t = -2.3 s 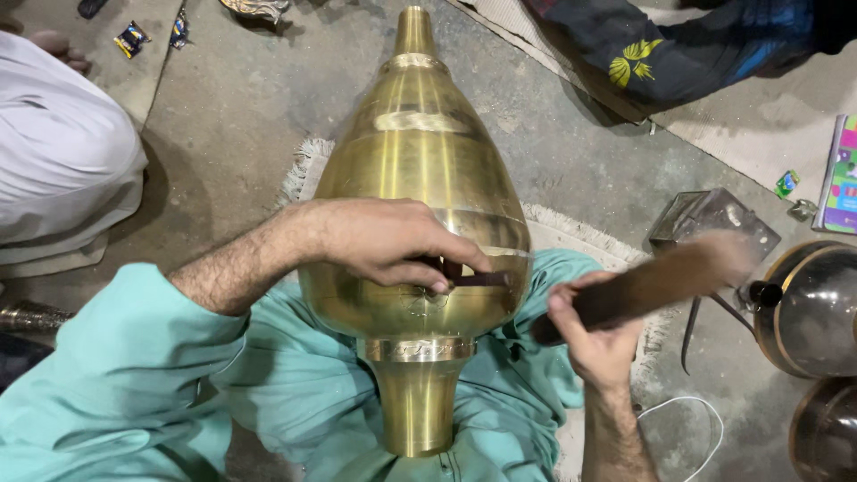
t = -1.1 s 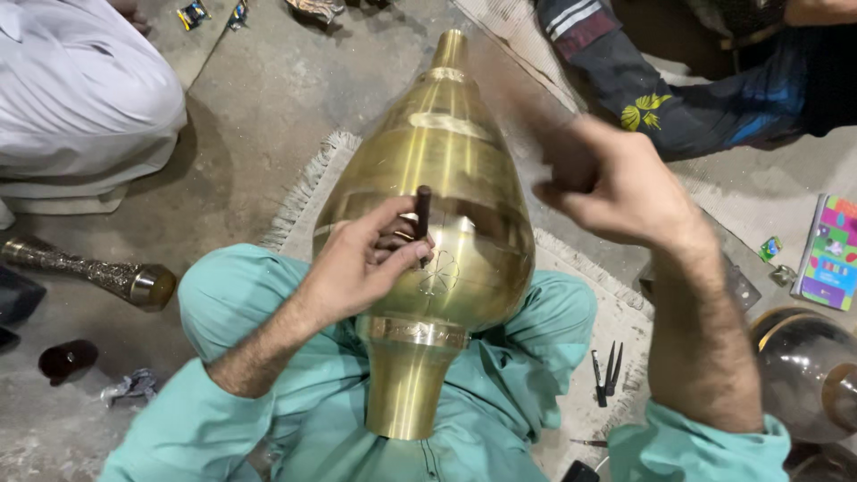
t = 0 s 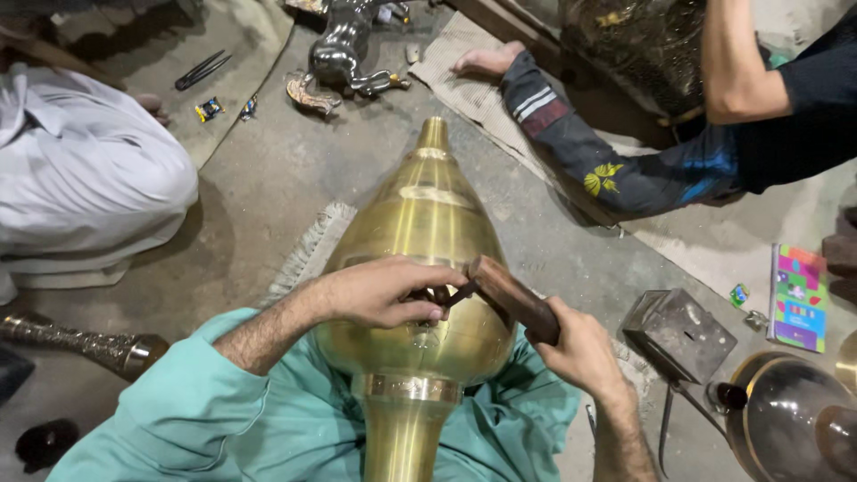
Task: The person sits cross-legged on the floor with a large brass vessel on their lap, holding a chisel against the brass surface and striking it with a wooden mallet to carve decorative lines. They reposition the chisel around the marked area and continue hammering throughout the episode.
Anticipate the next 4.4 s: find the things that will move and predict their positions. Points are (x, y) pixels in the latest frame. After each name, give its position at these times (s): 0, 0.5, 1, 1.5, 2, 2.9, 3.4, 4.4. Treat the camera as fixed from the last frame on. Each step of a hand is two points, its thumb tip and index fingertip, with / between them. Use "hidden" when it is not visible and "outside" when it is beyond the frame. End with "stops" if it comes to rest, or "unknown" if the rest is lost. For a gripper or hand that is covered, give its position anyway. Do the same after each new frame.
small dark metal chisel: (459, 296) (470, 298) (472, 306) (452, 291) (422, 287) (381, 298) (487, 314) (470, 293)
wooden mallet stick: (520, 301) (526, 301) (601, 289) (600, 233) (501, 234) (517, 241) (532, 357) (601, 287)
left hand: (440, 317)/(466, 283) (447, 319)/(479, 284) (448, 327)/(484, 299) (437, 317)/(457, 275) (422, 314)/(417, 281) (398, 313)/(387, 287) (458, 332)/(493, 308) (450, 316)/(478, 281)
right hand: (532, 335)/(542, 310) (538, 336)/(547, 307) (559, 308)/(571, 296) (552, 271)/(564, 261) (518, 246)/(509, 225) (517, 241)/(509, 226) (524, 385)/(538, 362) (543, 314)/(558, 309)

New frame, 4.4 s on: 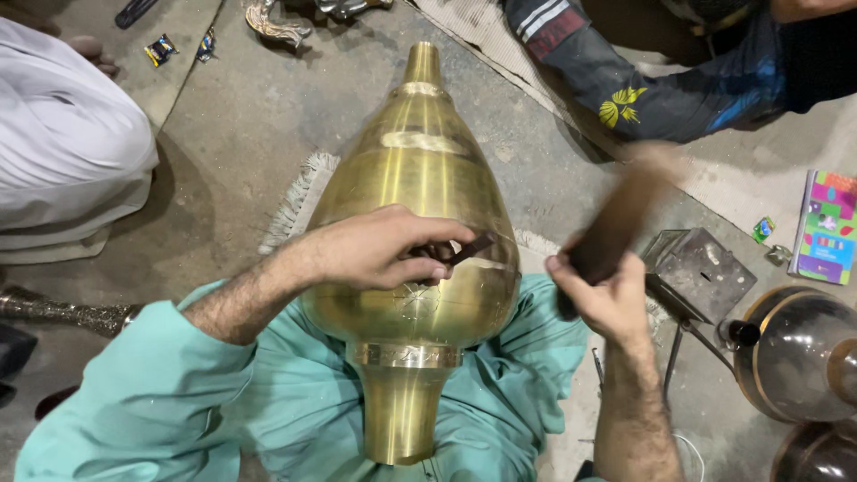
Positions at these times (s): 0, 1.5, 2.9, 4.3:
small dark metal chisel: (467, 252) (406, 243) (391, 277) (465, 251)
wooden mallet stick: (613, 234) (466, 128) (447, 193) (579, 239)
left hand: (446, 277)/(476, 237) (415, 266)/(411, 240) (395, 295)/(379, 279) (447, 280)/(473, 237)
right hand: (549, 265)/(565, 259) (496, 165)/(498, 132) (430, 204)/(429, 174) (555, 260)/(562, 235)

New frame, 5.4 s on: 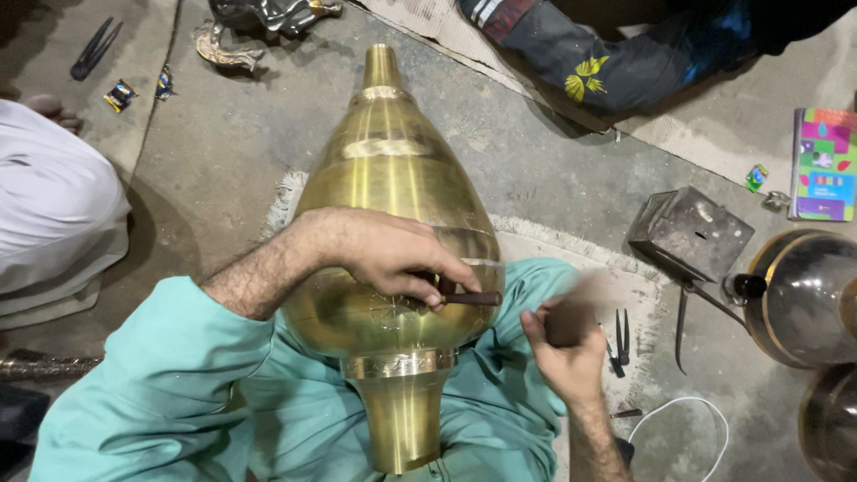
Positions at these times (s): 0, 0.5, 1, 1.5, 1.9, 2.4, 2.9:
small dark metal chisel: (469, 299) (406, 245) (358, 283) (367, 274) (386, 266) (431, 260) (462, 295)
wooden mallet stick: (572, 315) (531, 264) (419, 144) (450, 171) (466, 190) (548, 208) (543, 294)
left hand: (436, 310)/(479, 294) (413, 279)/(417, 244) (383, 302)/(358, 274) (386, 293)/(361, 258) (394, 291)/(374, 256) (420, 292)/(435, 244) (430, 316)/(469, 287)
right hand: (530, 325)/(543, 304) (522, 295)/(536, 272) (466, 193)/(464, 147) (456, 182)/(439, 152) (491, 196)/(474, 167) (533, 249)/(525, 214) (536, 310)/(545, 286)

